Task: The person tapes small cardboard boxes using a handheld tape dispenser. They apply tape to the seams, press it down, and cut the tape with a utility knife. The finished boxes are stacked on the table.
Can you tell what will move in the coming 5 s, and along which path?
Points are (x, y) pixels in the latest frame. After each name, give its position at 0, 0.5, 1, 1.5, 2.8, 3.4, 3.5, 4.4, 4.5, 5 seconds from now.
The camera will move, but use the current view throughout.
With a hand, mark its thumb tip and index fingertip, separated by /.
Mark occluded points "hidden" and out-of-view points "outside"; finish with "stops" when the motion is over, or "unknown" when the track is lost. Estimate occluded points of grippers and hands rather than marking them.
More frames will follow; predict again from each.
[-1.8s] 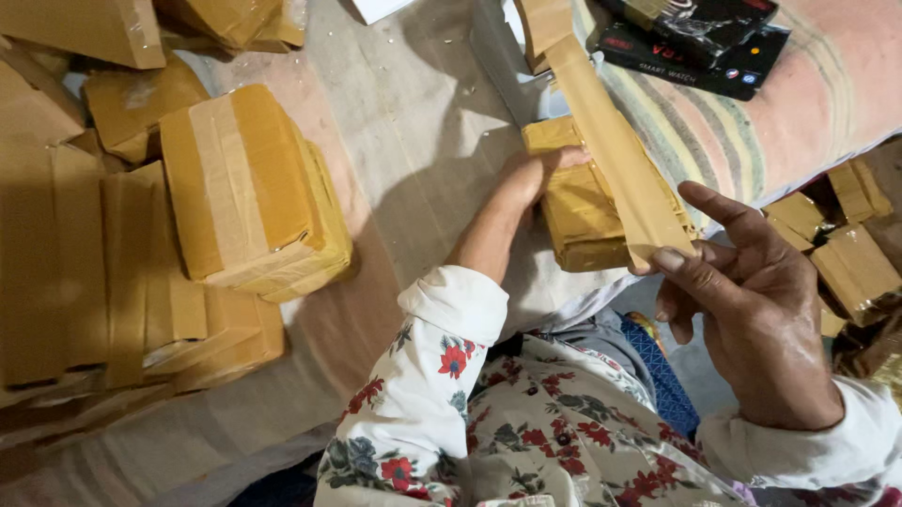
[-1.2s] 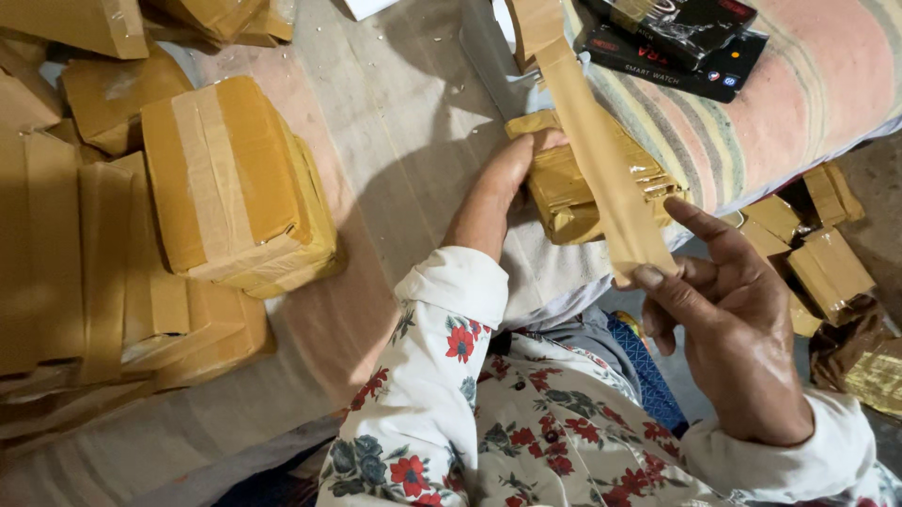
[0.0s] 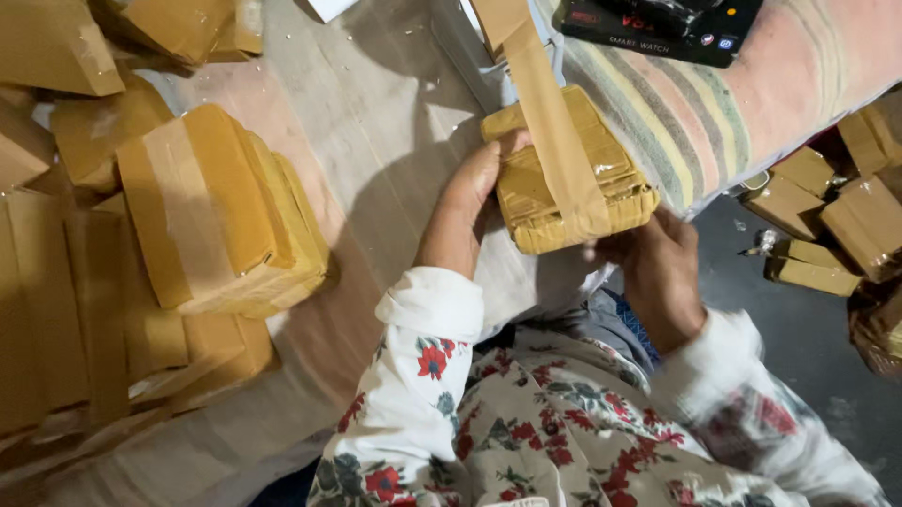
small flat yellow-brown cardboard box: (567, 169) (577, 189) (586, 192) (586, 193) (587, 198) (584, 191) (584, 192) (586, 194) (588, 187) (586, 185)
roll of brown packing tape: (496, 11) (496, 11) (496, 11) (509, 20) (532, 7) (498, 15) stops
left hand: (527, 150)/(534, 150) (551, 163)/(544, 150) (510, 129)/(475, 140) (529, 35)/(515, 21) (550, 39)/(531, 36) (515, 54)/(505, 37) (511, 59)/(501, 45) (542, 129)/(535, 118) (541, 128)/(529, 114) (526, 114)/(529, 113)
right hand: (633, 205)/(610, 198) (612, 226)/(586, 219) (630, 220)/(604, 213) (627, 226)/(605, 221) (627, 242)/(606, 232) (628, 234)/(608, 227) (629, 235)/(609, 228) (681, 208)/(682, 198) (682, 168)/(671, 165) (607, 109)/(609, 118)

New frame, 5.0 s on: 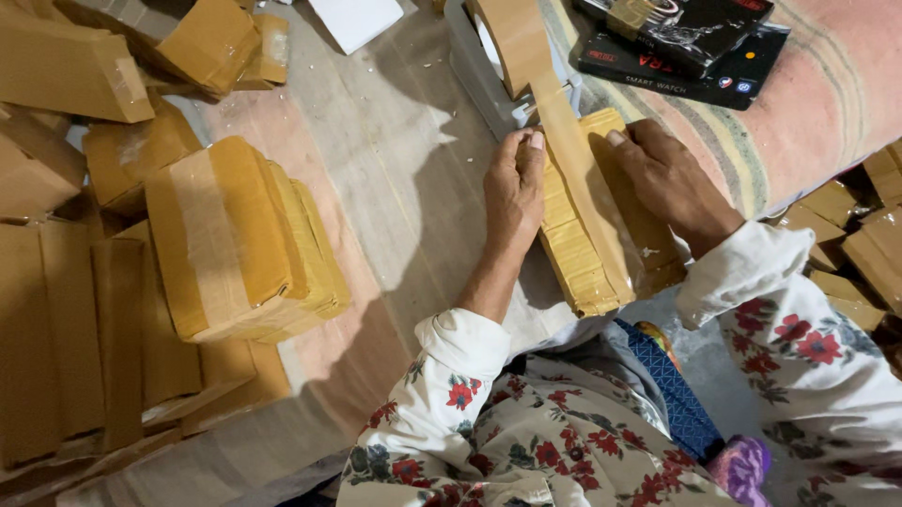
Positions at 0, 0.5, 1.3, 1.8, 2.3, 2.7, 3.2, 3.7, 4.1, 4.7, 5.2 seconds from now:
small flat yellow-brown cardboard box: (598, 211) (597, 208) (587, 206) (590, 207) (586, 209) (584, 209) (577, 206) (579, 210) (585, 222) (582, 229) (582, 229)
left hand: (536, 137)/(540, 134) (529, 136)/(540, 132) (576, 129)/(547, 146) (561, 119)/(548, 137) (551, 124)/(548, 143) (542, 120)/(543, 134) (539, 125)/(547, 146) (542, 124)/(536, 139) (556, 154)/(518, 154) (501, 24)/(506, 32) (512, 26)/(516, 28)
right hand: (621, 136)/(624, 141) (607, 132)/(609, 136) (585, 155)/(612, 124) (565, 313)/(579, 232) (512, 270)/(552, 162) (574, 387)/(603, 290) (540, 315)/(574, 212) (576, 120)/(595, 106) (534, 117)/(540, 133) (539, 114)/(543, 134) (536, 115)/(547, 138)

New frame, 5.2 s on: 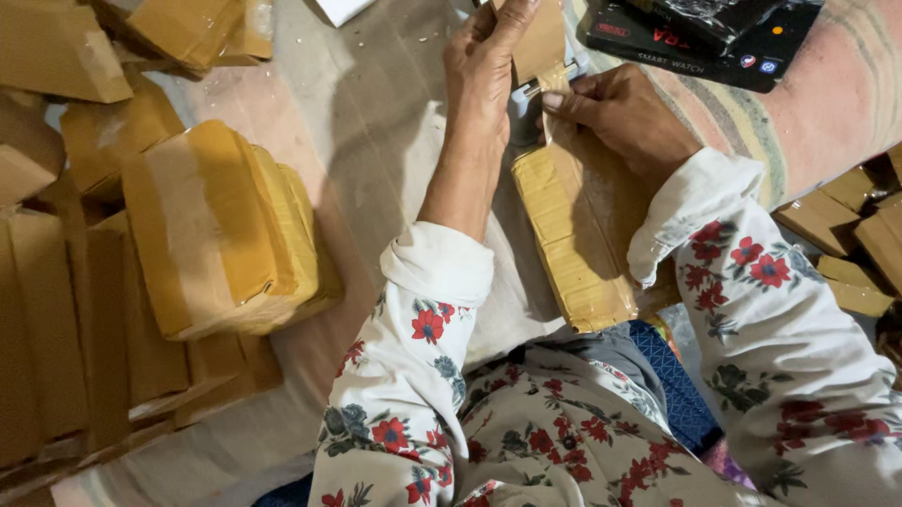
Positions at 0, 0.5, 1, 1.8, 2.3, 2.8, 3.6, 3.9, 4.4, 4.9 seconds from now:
small flat yellow-brown cardboard box: (596, 228) (596, 228) (596, 228) (591, 256) (589, 314) (564, 416) (579, 362) (574, 365) (563, 268) (508, 261)
roll of brown packing tape: (530, 34) (525, 32) (524, 31) (525, 56) stops
left hand: outside outside outside (571, 206)/(480, 164) (613, 307)/(522, 204) (585, 351)/(495, 282) (584, 360)/(499, 260) (586, 417)/(545, 296) (571, 275)/(517, 226) (542, 226)/(483, 116)
right hand: (547, 99)/(557, 124) (543, 112)/(547, 128) (542, 123)/(552, 138) (546, 154)/(553, 150) (595, 237)/(594, 231) (575, 360)/(565, 357) (655, 346)/(644, 289) (512, 397)/(563, 317) (634, 311)/(611, 181) (558, 236)/(544, 222)

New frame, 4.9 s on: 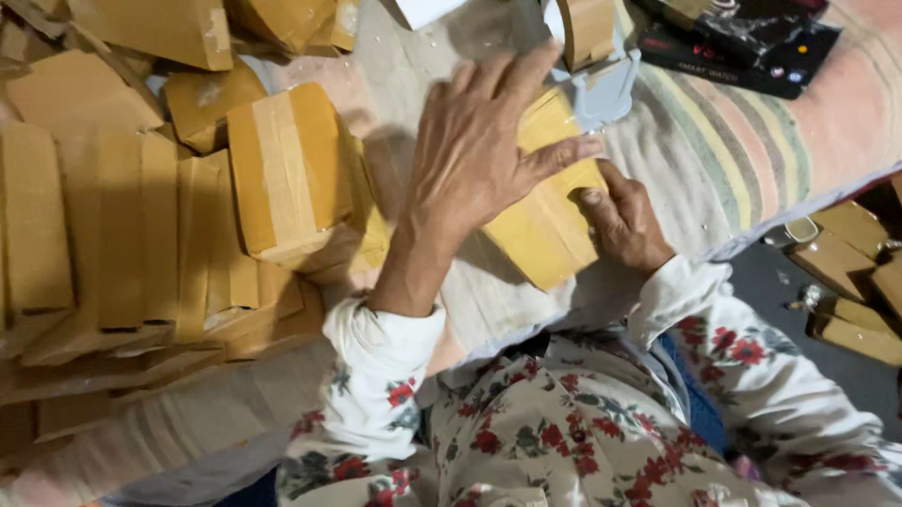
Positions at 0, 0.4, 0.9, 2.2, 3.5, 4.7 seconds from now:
small flat yellow-brown cardboard box: (543, 194) (525, 202) (513, 197) (515, 204) (478, 170) (463, 160)
roll of brown packing tape: (582, 25) (582, 25) (582, 25) (582, 25) (582, 25) outside
left hand: (574, 163)/(532, 63) (437, 160)/(454, 179) (421, 163)/(441, 172) (433, 205)/(441, 188) (518, 227)/(513, 145) outside
right hand: (585, 189)/(573, 186) (453, 203)/(466, 147) (570, 162)/(592, 109) (576, 157)/(583, 158) (622, 156)/(562, 176) (597, 27)/(593, 42)

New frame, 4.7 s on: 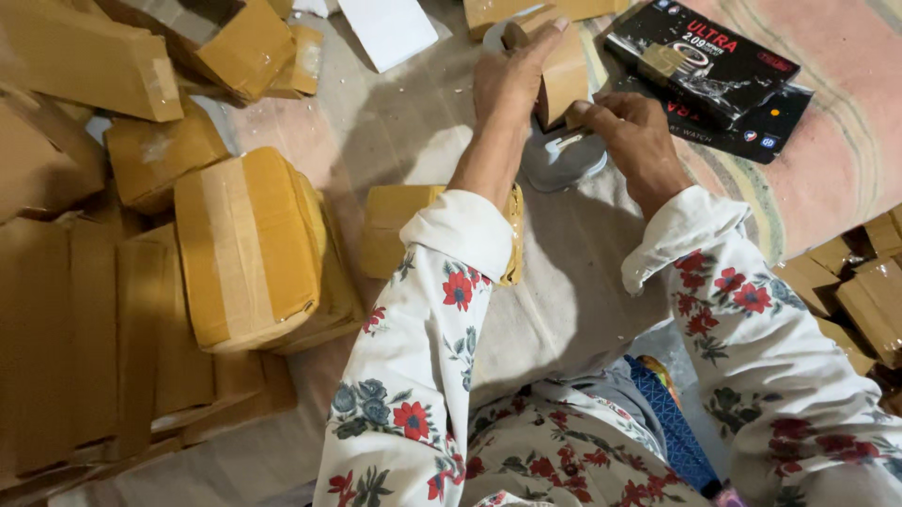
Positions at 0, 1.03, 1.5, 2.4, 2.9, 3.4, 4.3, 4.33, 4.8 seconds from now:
roll of brown packing tape: (552, 70) (439, 246) (438, 236) (441, 241) (441, 248) (447, 258) (455, 254) stops
left hand: (559, 22)/(542, 38) (381, 229)/(432, 195) (379, 228)/(434, 185) (387, 240)/(449, 194) (412, 240)/(453, 202) (439, 249)/(461, 213) (434, 245)/(463, 198) (438, 247)/(465, 199) (467, 246)/(481, 208)
right hand: (582, 108)/(577, 119) (495, 260)/(503, 246) (499, 257)/(510, 252) (501, 277)/(506, 274) (513, 290)/(516, 286) (522, 298)/(528, 297) (551, 285)/(564, 292) (553, 289)/(565, 296) (555, 313)/(562, 320)

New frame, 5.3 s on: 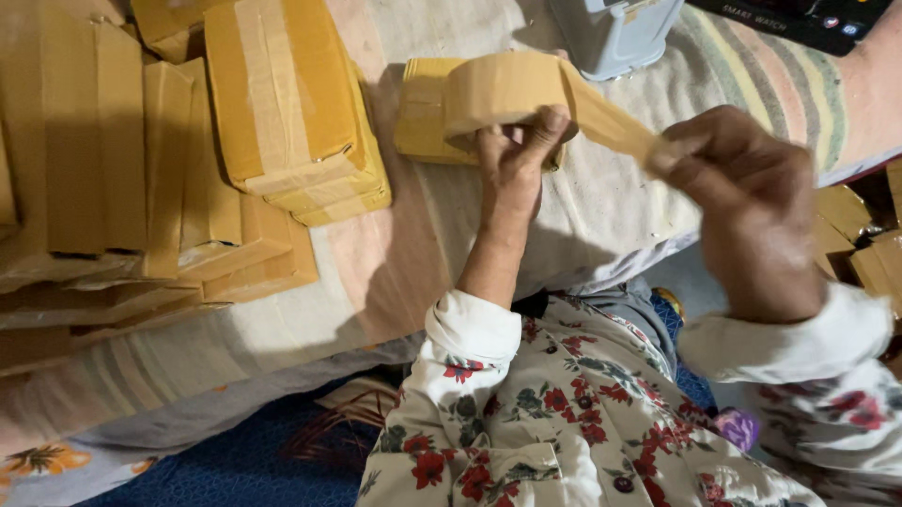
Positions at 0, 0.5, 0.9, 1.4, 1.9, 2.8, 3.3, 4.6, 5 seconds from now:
small flat yellow-brown cardboard box: (479, 114) (479, 114) (479, 114) (479, 114) (479, 114) (479, 114) (479, 114) (503, 124) (554, 174)
roll of brown packing tape: (509, 99) (519, 111) (542, 110) (551, 83) (569, 81) outside outside outside outside
left hand: (561, 118)/(551, 97) (588, 142)/(560, 91) (609, 156)/(584, 89) (564, 134)/(565, 65) (568, 162)/(567, 128) outside outside (514, 215)/(533, 67) (589, 184)/(509, 74)
right hand: (663, 161)/(665, 162) (758, 94)/(747, 113) (825, 94)/(816, 125) outside/(872, 161) outside/(894, 221) (772, 178)/(760, 184) (761, 166)/(755, 176) (764, 153)/(755, 165) (749, 151)/(744, 167)

